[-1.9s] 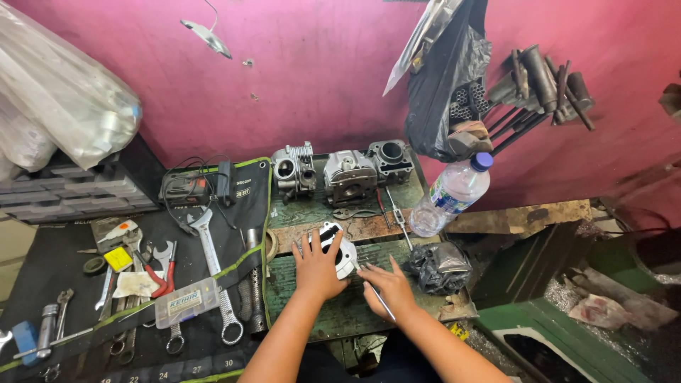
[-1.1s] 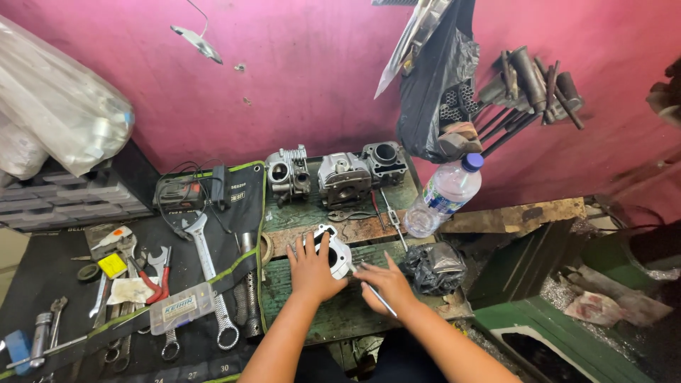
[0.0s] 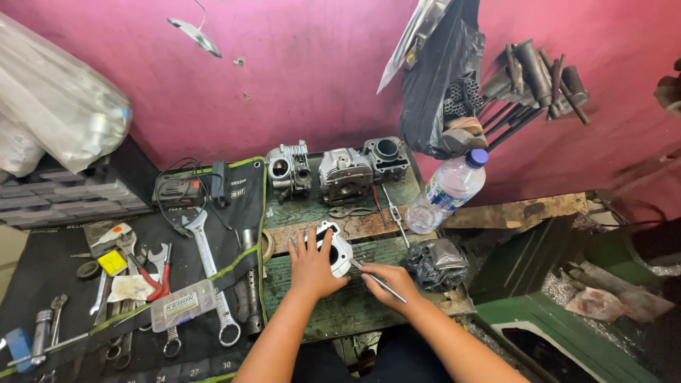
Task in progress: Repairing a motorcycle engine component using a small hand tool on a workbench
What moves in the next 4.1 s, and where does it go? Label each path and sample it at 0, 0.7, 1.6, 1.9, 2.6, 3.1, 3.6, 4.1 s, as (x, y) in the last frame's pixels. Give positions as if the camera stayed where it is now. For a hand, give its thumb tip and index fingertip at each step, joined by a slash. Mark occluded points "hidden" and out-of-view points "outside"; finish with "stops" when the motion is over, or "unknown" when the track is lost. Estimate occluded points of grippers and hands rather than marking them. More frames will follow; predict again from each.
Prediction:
thin metal scraper knife: (381, 283) (372, 298) (372, 297) (370, 296) (359, 307) (362, 299) (364, 301) (367, 294)
right hand: (364, 274)/(360, 269) (359, 285)/(353, 280) (360, 284)/(355, 277) (358, 284)/(354, 278) (347, 294)/(341, 289) (351, 288)/(346, 280) (353, 286)/(348, 278) (357, 283)/(352, 274)

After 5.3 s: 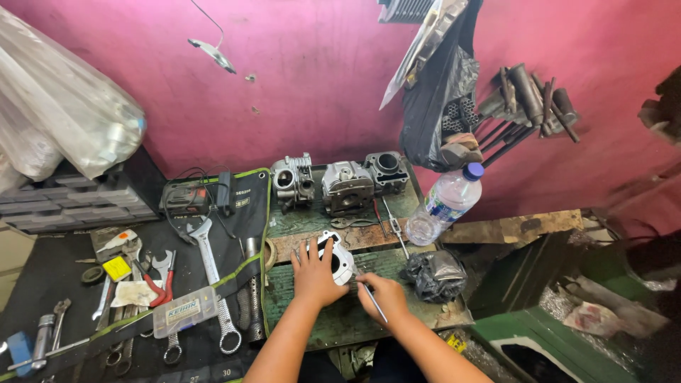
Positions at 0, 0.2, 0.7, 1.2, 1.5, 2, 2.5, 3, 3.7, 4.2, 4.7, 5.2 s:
thin metal scraper knife: (372, 298) (363, 311) (380, 290) (373, 280) (375, 293) (372, 288) (380, 282) (382, 284) (381, 285) (379, 295) (380, 280) (371, 295)
left hand: (349, 287)/(330, 240) (347, 288)/(330, 238) (339, 298)/(334, 243) (356, 286)/(323, 240) (345, 292)/(327, 240) (336, 293)/(332, 242) (333, 295)/(333, 244) (329, 297)/(336, 245) (329, 298)/(336, 245) (328, 299)/(336, 244) (342, 299)/(333, 237) (343, 294)/(327, 237)
right hand: (361, 287)/(356, 280) (352, 301)/(347, 295) (367, 281)/(363, 273) (359, 272)/(350, 264) (360, 285)/(353, 282) (355, 284)/(348, 280) (362, 278)/(354, 276) (363, 281)/(354, 280) (363, 281)/(354, 279) (364, 292)/(356, 290) (363, 272)/(355, 264) (354, 287)/(347, 280)

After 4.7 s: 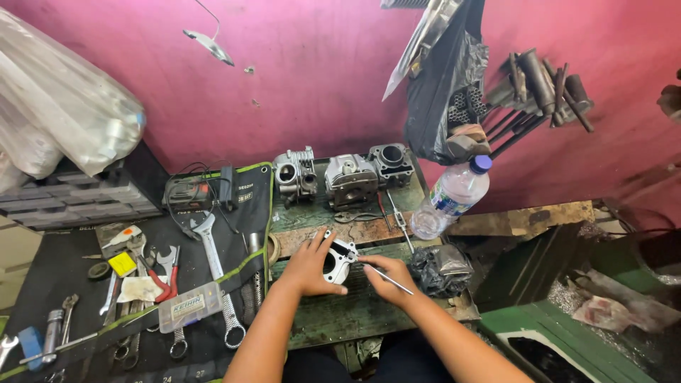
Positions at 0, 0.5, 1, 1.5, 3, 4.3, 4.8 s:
thin metal scraper knife: (383, 274) (373, 290) (383, 282) (394, 278) (373, 287) stops
left hand: (345, 294)/(335, 231) (345, 289)/(329, 231) (349, 285)/(314, 248) (336, 291)/(321, 248) (333, 251)/(310, 234) (347, 243)/(350, 226) (353, 278)/(352, 227)
right hand: (365, 267)/(357, 259) (356, 282)/(349, 275) (367, 273)/(361, 265) (380, 269)/(373, 261) (359, 283)/(352, 271) (354, 282)/(349, 273) (365, 283)/(357, 273)

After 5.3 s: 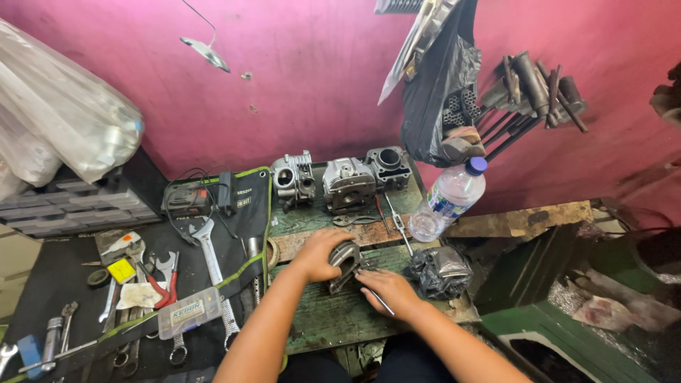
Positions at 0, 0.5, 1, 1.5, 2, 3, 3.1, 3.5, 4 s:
thin metal scraper knife: (377, 296) (367, 308) (370, 302) (371, 299) (369, 295) (373, 296) (367, 306) (371, 305) (371, 293)
right hand: (364, 290)/(355, 278) (358, 301)/(348, 289) (359, 297)/(351, 288) (362, 293)/(353, 283) (357, 291)/(348, 284) (364, 289)/(357, 280) (357, 300)/(347, 292) (357, 299)/(349, 292) (362, 288)/(354, 281)

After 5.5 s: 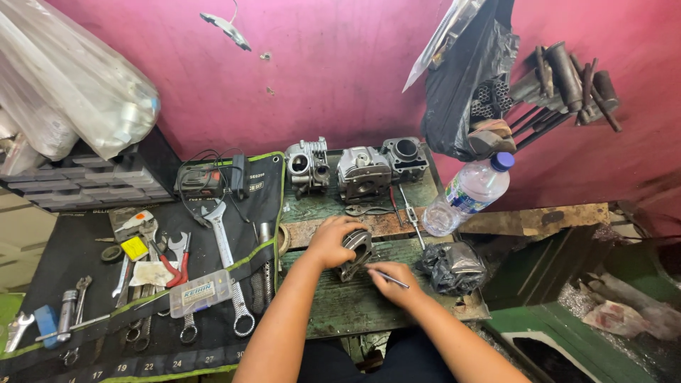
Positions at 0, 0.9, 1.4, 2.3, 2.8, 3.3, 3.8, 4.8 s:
thin metal scraper knife: (385, 277) (374, 292) (378, 281) (375, 298) (374, 297) (374, 293) stops
right hand: (370, 271)/(365, 267) (359, 281)/(353, 281) (364, 275)/(359, 272) (360, 288)/(355, 284) (360, 287)/(355, 284) (359, 284)/(354, 281) (368, 280)/(363, 276) (367, 282)/(361, 276)

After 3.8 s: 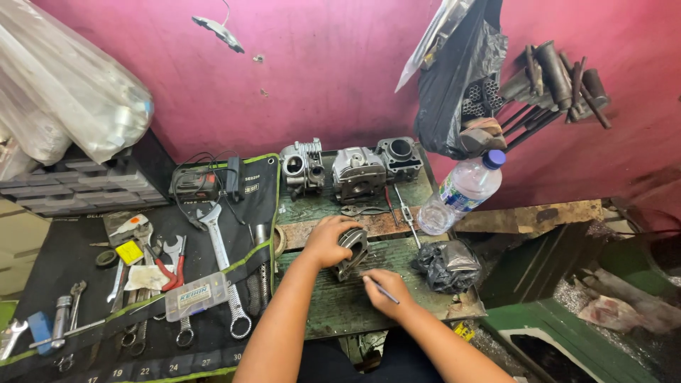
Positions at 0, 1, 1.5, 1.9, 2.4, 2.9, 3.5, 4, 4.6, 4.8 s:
thin metal scraper knife: (380, 288) (376, 291) (382, 287) (396, 285) (384, 280) (383, 274) (384, 272) (375, 284) (375, 274) (373, 281)
right hand: (365, 279)/(360, 275) (364, 282)/(358, 276) (367, 280)/(362, 275) (382, 277)/(378, 274) (369, 274)/(364, 268) (371, 265)/(366, 261) (372, 267)/(367, 260) (362, 281)/(353, 275) (366, 268)/(360, 260) (360, 278)/(350, 272)

